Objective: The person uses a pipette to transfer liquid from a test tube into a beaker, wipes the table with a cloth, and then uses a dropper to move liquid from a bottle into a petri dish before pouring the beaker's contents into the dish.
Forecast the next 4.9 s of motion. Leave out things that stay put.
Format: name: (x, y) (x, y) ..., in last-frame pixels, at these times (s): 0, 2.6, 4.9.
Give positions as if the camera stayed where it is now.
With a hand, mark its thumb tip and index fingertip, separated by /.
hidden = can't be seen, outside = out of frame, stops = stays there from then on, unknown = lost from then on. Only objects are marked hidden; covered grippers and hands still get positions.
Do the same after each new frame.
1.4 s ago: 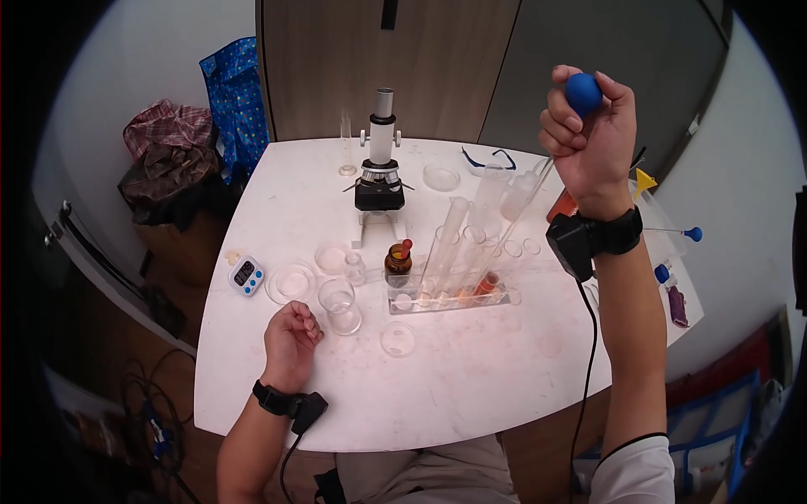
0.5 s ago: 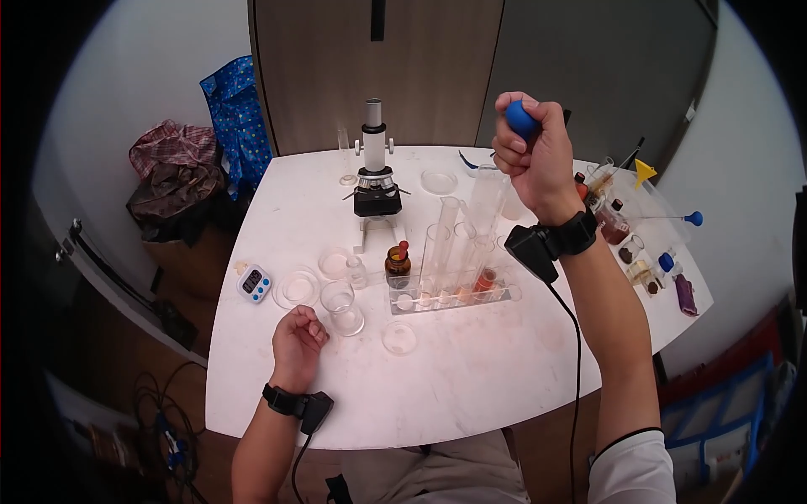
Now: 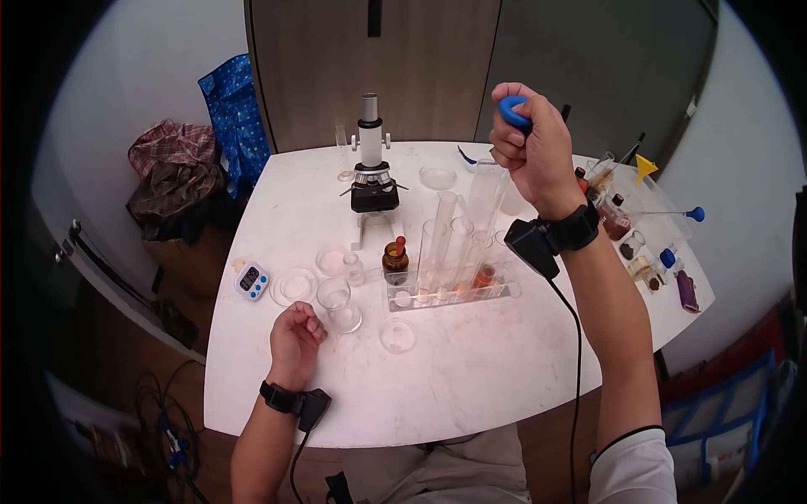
right hand: (519, 103)/(497, 100) (537, 111)/(518, 106) (518, 110)/(496, 107)

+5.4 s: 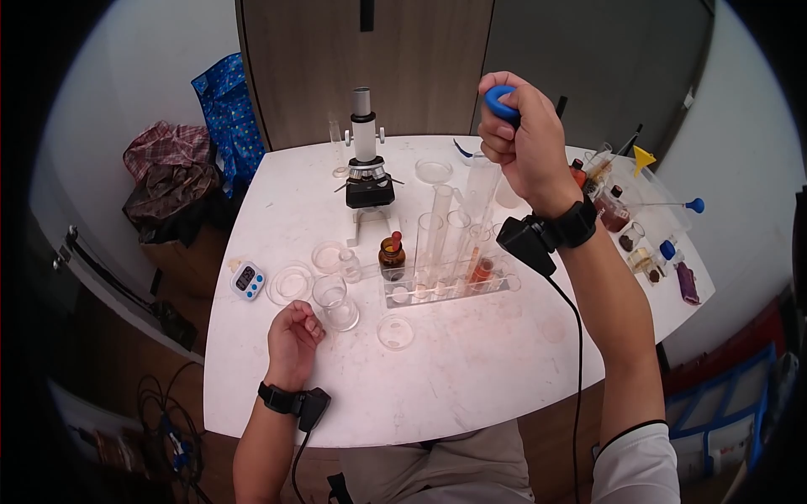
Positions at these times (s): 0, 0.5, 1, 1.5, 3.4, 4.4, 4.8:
glass pipette with blue bulb: (489, 192) (489, 187) (493, 189) (504, 189) (498, 194) (506, 198) (506, 192)
right hand: (507, 94)/(483, 95) (506, 89)/(483, 90) (512, 87)/(493, 88) (536, 94)/(520, 92) (521, 93)/(499, 93) (539, 95)/(520, 92) (536, 96)/(518, 91)

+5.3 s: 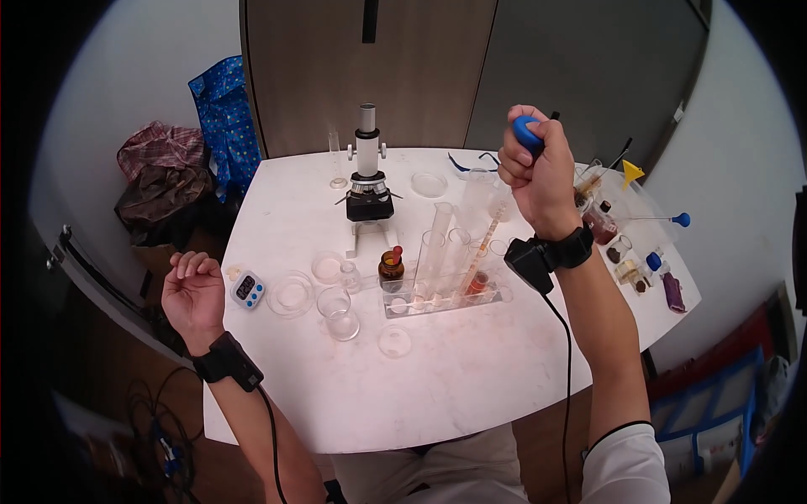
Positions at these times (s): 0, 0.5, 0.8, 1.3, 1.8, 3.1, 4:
glass pipette with blue bulb: (498, 214) (509, 207) (556, 174) (588, 173) (615, 172) (609, 176) (598, 175)
left hand: (177, 265)/(173, 264) (227, 305)/(227, 305) (257, 309)/(257, 311) (275, 318)/(276, 320) unknown
right hand: (532, 124)/(514, 121) (551, 103)/(526, 112) (624, 67)/(591, 74) unknown

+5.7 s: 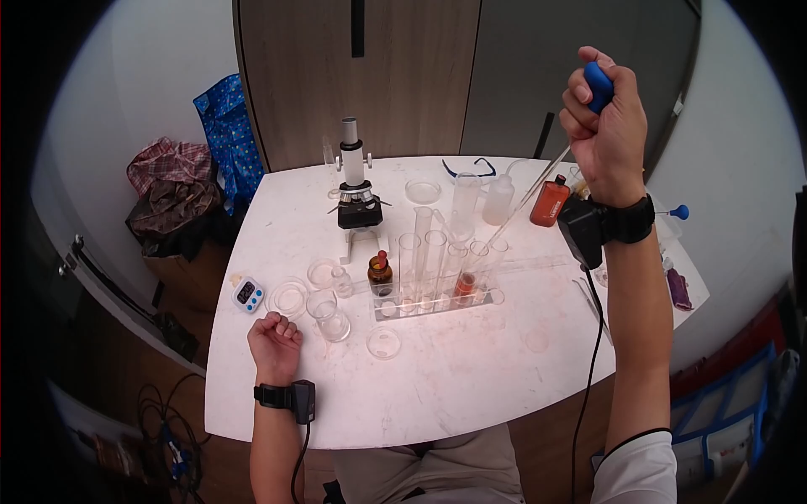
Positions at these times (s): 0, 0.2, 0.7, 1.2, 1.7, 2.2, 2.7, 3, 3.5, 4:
glass pipette with blue bulb: (551, 168) (551, 168) (553, 167) (551, 166) (550, 164) (546, 167) (523, 179) (520, 180) (507, 194) (503, 206)
right hand: (608, 62)/(580, 54) (607, 63)/(580, 53) (618, 56)/(579, 56) (614, 67)/(578, 56) (605, 70)/(577, 53) (612, 58)/(568, 50) (566, 70)/(536, 60) (559, 78)/(533, 62) (538, 102)/(517, 90) (531, 116)/(513, 107)

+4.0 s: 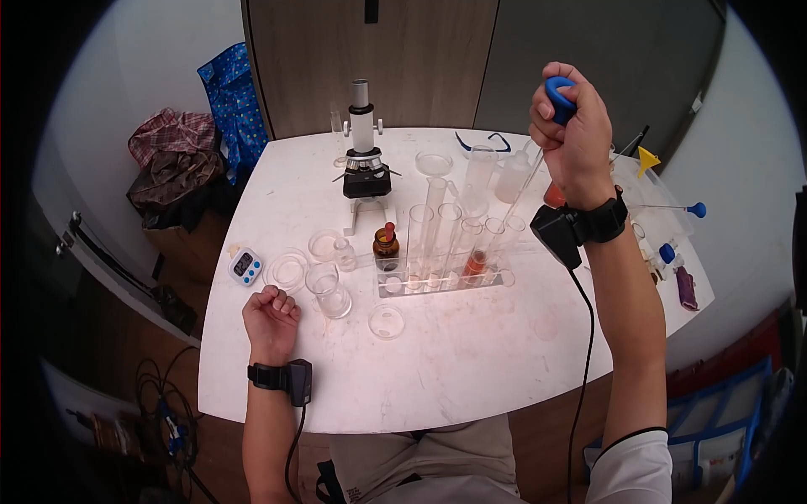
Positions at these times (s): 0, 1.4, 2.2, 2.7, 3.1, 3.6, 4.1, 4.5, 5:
glass pipette with blue bulb: (528, 181) (533, 169) (540, 160) (532, 169) (530, 172) (527, 175) (527, 177) (525, 179) (523, 184)
right hand: (565, 87)/(545, 75) (587, 60)/(554, 62) (599, 52)/(564, 49) (579, 61)/(554, 49) (574, 66)/(550, 52) (568, 72)/(546, 58) (567, 75)/(547, 65) (565, 79)/(548, 68) (561, 85)/(544, 76)

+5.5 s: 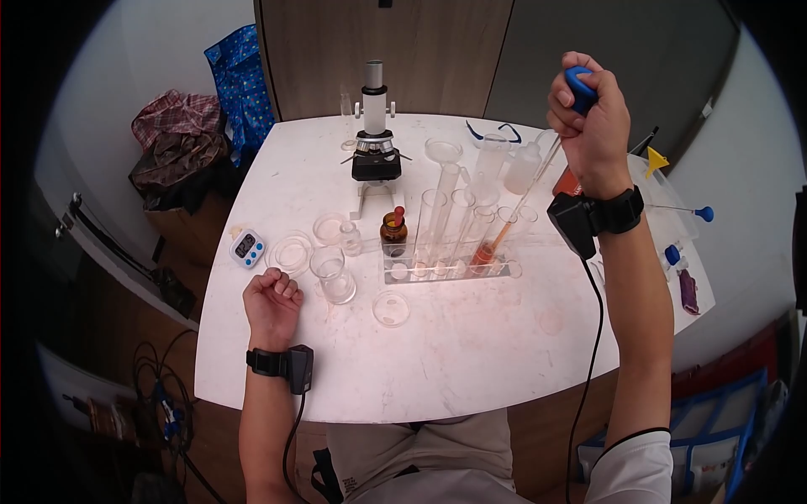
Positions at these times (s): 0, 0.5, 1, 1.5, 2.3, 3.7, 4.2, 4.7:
glass pipette with blue bulb: (541, 173) (540, 171) (540, 170) (547, 166) (588, 154) (619, 161) (627, 167) (662, 179)
small clear glass beaker: (333, 275) (333, 275) (333, 275) (333, 275) (333, 276) (324, 272) (323, 274) (333, 310)
left hand: (271, 275)/(273, 279) (271, 276)/(274, 278) (271, 274)/(273, 278) (271, 275)/(273, 278) (318, 276)/(316, 246) (331, 284)/(317, 263) (334, 280)/(318, 263) (337, 323)/(326, 291)
right hand: (583, 74)/(565, 64) (583, 67)/(563, 60) (586, 60)/(565, 62) (599, 55)/(577, 58) (667, 56)/(643, 52) (719, 98)/(700, 89) (734, 124)/(715, 109) (764, 178)/(757, 163)

